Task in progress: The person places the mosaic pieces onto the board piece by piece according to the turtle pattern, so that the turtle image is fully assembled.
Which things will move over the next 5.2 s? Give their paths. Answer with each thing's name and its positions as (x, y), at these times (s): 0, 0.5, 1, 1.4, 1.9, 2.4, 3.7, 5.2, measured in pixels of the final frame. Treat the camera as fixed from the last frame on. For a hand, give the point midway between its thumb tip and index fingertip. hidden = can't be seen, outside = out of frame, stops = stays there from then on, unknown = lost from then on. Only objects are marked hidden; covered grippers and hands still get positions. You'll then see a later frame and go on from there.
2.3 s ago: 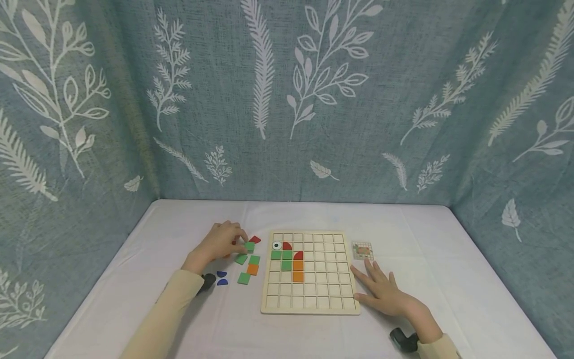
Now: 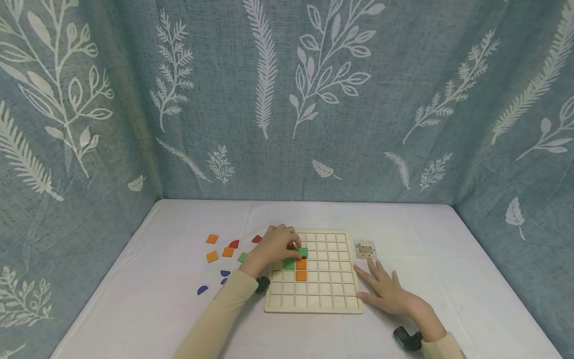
left hand: (290, 251) (297, 252) (299, 253) (299, 253) (297, 252) (288, 249) (240, 245) (204, 238)

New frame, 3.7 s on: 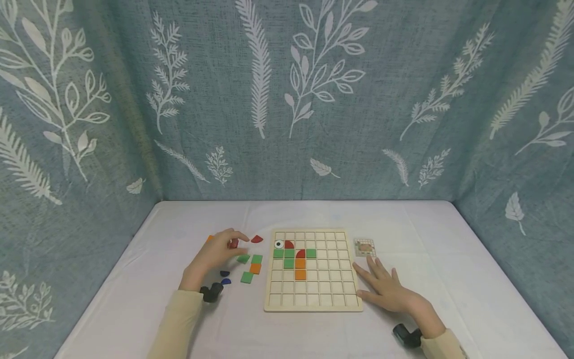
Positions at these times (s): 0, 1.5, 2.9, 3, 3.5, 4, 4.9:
orange square tile: (210, 237) (212, 239) (247, 241) (250, 242) (268, 245) (284, 248) (307, 260)
left hand: (238, 245) (203, 239) (237, 241) (241, 242) (258, 244) (274, 248) (297, 258)

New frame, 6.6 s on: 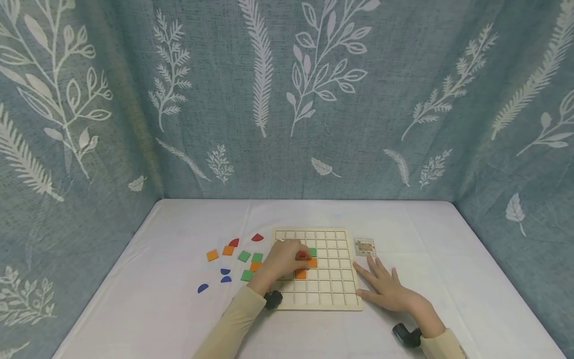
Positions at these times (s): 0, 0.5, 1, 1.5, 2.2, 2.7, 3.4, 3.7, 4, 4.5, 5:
green square tile: (244, 256) (244, 256) hidden hidden (245, 257) (248, 255) (269, 256) (279, 258) (287, 262) (298, 267) (308, 271)
left hand: (299, 260) (286, 257) (264, 253) (242, 251) (233, 253) (236, 253) (257, 255) (264, 258) (271, 261) (284, 265) (294, 269)

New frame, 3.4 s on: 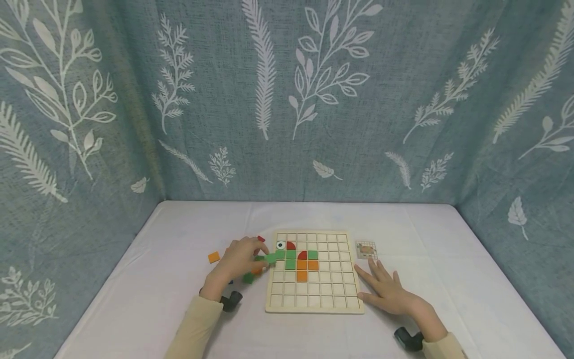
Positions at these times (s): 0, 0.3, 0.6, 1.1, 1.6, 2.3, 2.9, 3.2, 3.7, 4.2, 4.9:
green square tile: (271, 258) (280, 261) (288, 264) (299, 270) (309, 273) (314, 276) stops
left hand: (258, 257) (265, 260) (272, 263) (285, 267) (296, 271) (300, 274) (294, 266) (283, 260) (264, 252) (245, 248) (230, 243)

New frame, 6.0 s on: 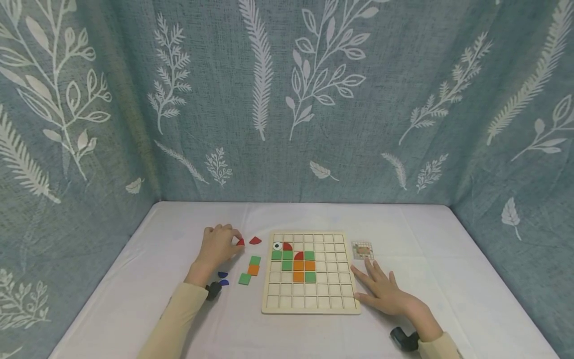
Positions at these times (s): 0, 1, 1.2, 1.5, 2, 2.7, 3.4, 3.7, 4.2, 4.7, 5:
red quarter-circle tile: (240, 242) (262, 255) (268, 260) (275, 264) (282, 268) (280, 273) (288, 277) stops
left hand: (233, 242) (255, 256) (261, 261) (267, 266) (274, 269) (270, 269) (277, 274) (277, 273) (266, 262) (251, 255) (243, 253)

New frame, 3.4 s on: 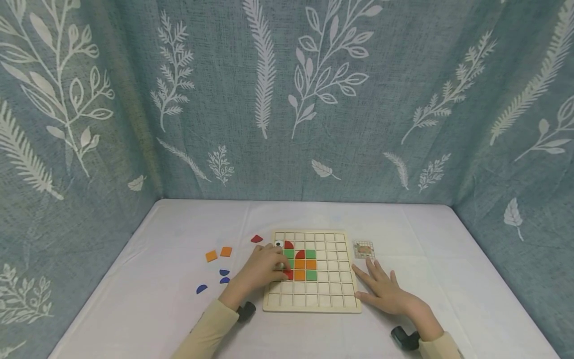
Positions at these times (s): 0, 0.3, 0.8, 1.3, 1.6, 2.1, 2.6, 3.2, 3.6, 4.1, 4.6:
orange square tile: (212, 255) (212, 255) (212, 255) (212, 255) (212, 255) (212, 255) (212, 255) (212, 255) (211, 254) (222, 250) (239, 250)
left hand: (278, 272) (278, 271) (268, 261) (252, 253) (245, 251) (234, 248) (219, 246) (205, 253) (201, 253) (212, 250) (229, 251)

